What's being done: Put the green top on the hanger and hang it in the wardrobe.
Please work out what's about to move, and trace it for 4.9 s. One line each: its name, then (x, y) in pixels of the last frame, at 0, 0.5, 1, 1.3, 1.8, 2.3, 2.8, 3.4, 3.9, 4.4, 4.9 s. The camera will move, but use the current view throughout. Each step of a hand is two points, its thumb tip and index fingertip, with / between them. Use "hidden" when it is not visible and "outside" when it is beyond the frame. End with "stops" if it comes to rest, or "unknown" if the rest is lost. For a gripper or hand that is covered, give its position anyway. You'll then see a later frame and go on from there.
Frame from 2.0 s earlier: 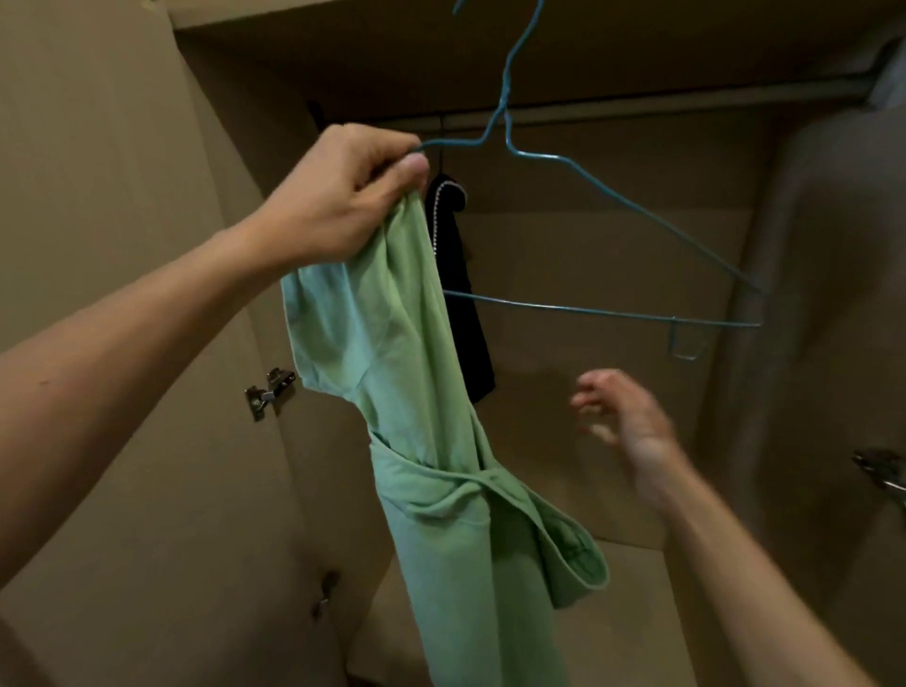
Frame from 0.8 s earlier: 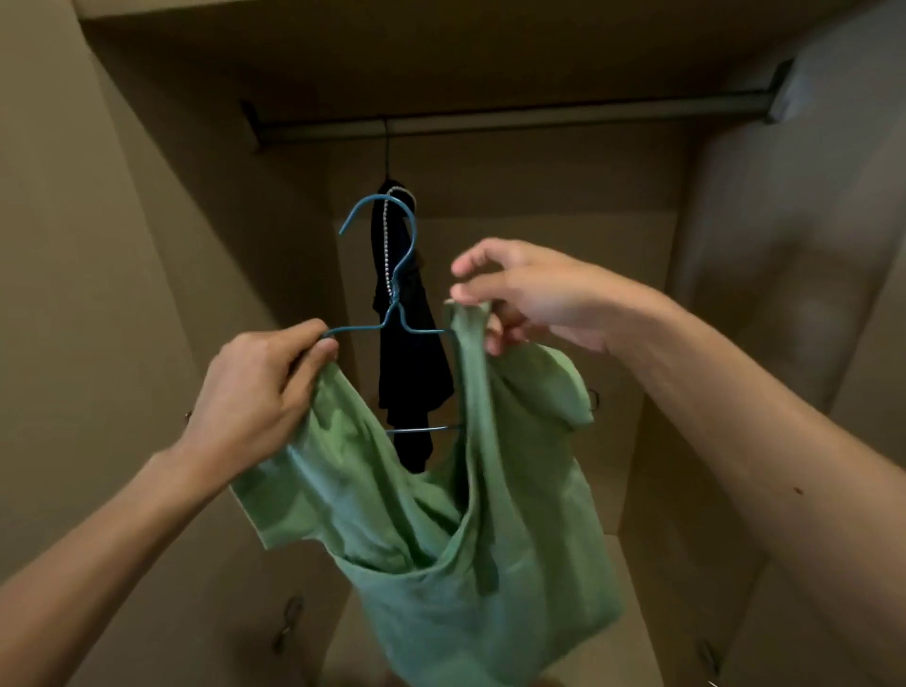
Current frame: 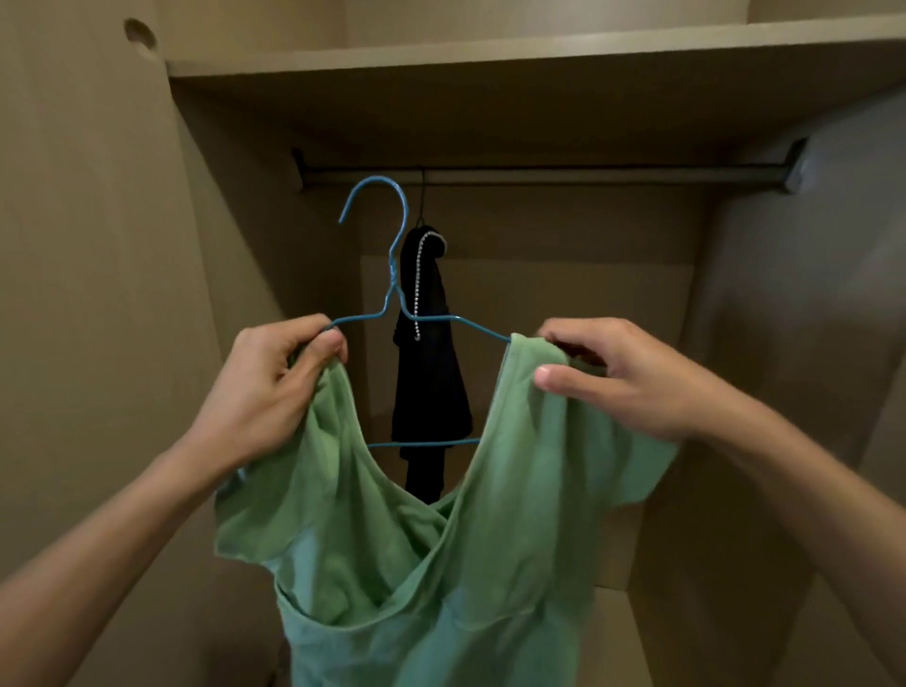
green top: (446, 567) (454, 575) (532, 568) (529, 569) (538, 544) (597, 539) (631, 534) (654, 483) (556, 390) (507, 364) (519, 368)
blue wire hanger: (403, 354) (412, 365) (496, 355) (507, 381) (510, 352) (583, 327) (631, 323) (650, 290) (552, 223) (511, 211) (514, 221)
left hand: (338, 329)/(337, 366) (352, 334)/(349, 366) (397, 320)/(393, 358) (462, 324)/(451, 360) (444, 317)/(443, 351) (447, 307)/(462, 332) (477, 313)/(487, 331) (442, 315)/(440, 311) (475, 273)/(482, 269) (425, 255)/(446, 264) (423, 270)/(445, 285)
right hand: (528, 371)/(538, 381) (538, 395)/(545, 430) (607, 394)/(594, 432) (618, 407)/(597, 441) (665, 375)/(643, 404) (760, 371)/(725, 366) (842, 374)/(773, 360) (786, 335)/(763, 339) (597, 251)/(582, 266) (538, 224)/(533, 236) (536, 239)/(538, 249)

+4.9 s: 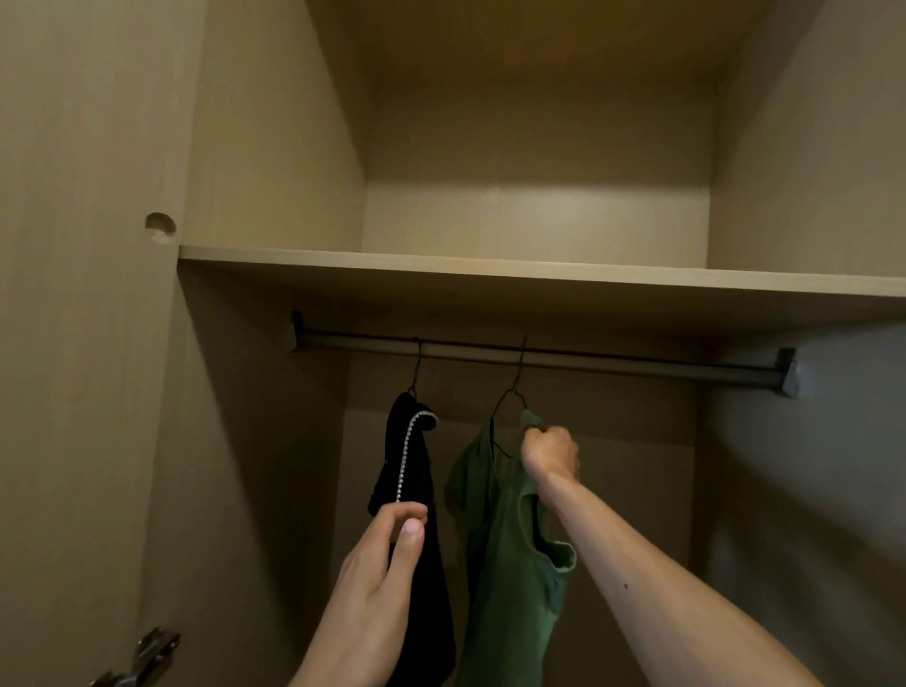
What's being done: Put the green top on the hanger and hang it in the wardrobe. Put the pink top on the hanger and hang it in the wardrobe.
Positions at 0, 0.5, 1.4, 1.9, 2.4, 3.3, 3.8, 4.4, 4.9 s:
green top: (512, 567) (522, 583) (514, 609) (514, 609) (514, 609) hidden hidden hidden hidden
blue wire hanger: (511, 407) (518, 418) (522, 422) (522, 422) hidden hidden hidden hidden hidden
left hand: (409, 505)/(433, 505) (411, 528)/(439, 520) (434, 529)/(461, 534) (409, 652)/(456, 627) unknown
right hand: (535, 431)/(536, 438) (534, 443)/(533, 461) (552, 420)/(569, 448) (557, 574)/(559, 593) outside unknown

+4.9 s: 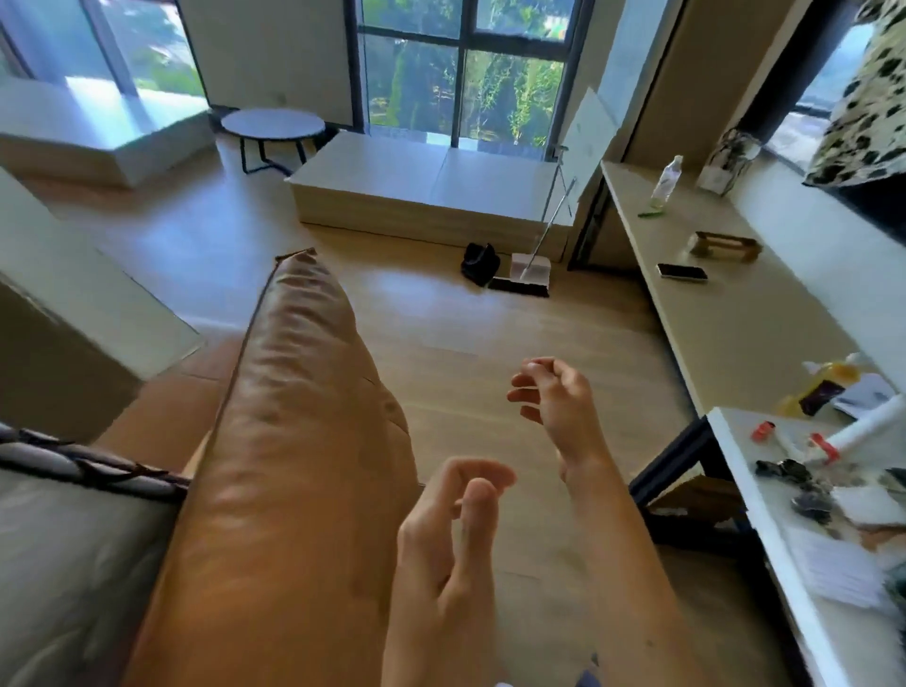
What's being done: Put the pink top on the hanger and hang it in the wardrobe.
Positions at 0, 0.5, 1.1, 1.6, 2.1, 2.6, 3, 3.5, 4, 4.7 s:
left hand: (483, 471)/(528, 474) (596, 231)/(610, 246) (519, 129)/(522, 146) (493, 108)/(485, 124) (411, 80)/(408, 93) (309, 62)/(309, 75) (237, 46)/(240, 55) (130, 34)/(132, 47) (5, 33)/(9, 44) outside
right hand: (530, 362)/(519, 370) (592, 254)/(581, 263) (487, 159)/(483, 166) (459, 143)/(456, 153) (395, 113)/(394, 120) (305, 85)/(306, 87) (229, 62)/(230, 67) (124, 64)/(127, 70) outside outside

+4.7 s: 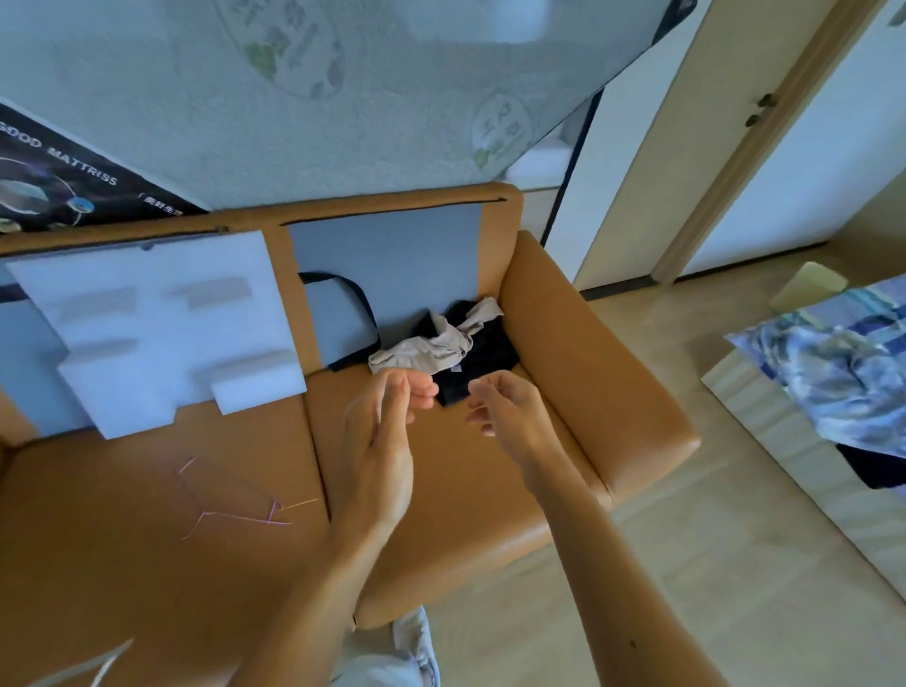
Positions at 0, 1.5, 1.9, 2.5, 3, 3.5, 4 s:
pink and black top: (456, 350) (457, 355) (456, 316) (474, 154) (409, 105) outside (446, 13)
left hand: (397, 372)/(436, 385) (389, 326)/(402, 334) (446, 299)/(426, 289) (467, 63)/(460, 53) outside outside outside
right hand: (472, 381)/(470, 397) (439, 358)/(443, 345) (429, 295)/(425, 295) (508, 79)/(496, 63) outside outside outside

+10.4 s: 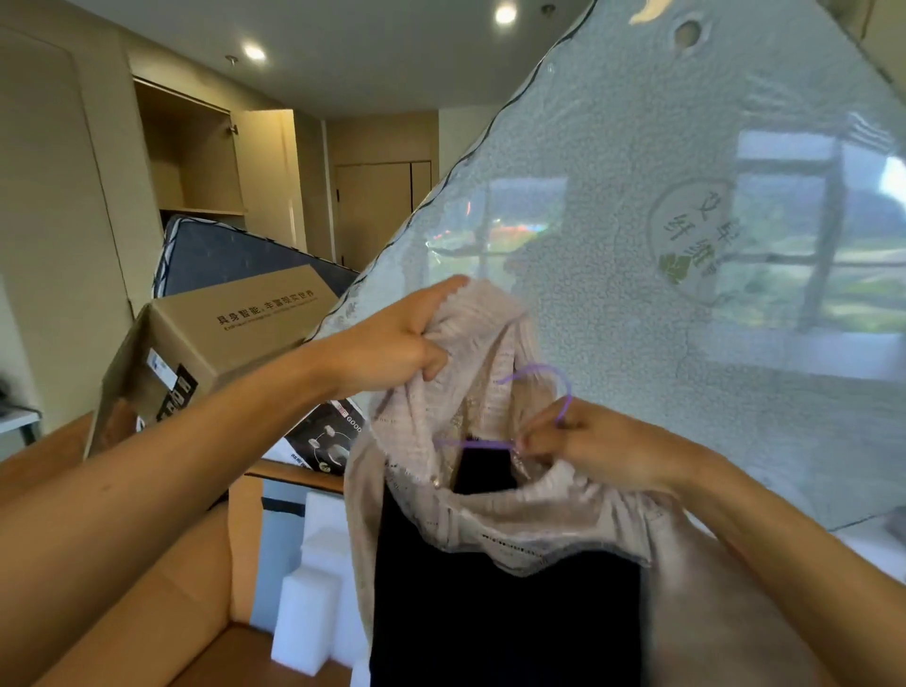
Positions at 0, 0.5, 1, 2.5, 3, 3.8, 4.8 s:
pink and black top: (510, 552) (539, 563) (513, 524) outside outside outside outside
purple wire hanger: (517, 446) (560, 408) (535, 335) outside hidden outside outside
left hand: (439, 371)/(482, 289) (467, 375)/(410, 399) (416, 307)/(368, 351) outside unknown
right hand: (513, 444)/(540, 467) (564, 371)/(609, 396) (662, 414)/(653, 377) outside outside outside outside

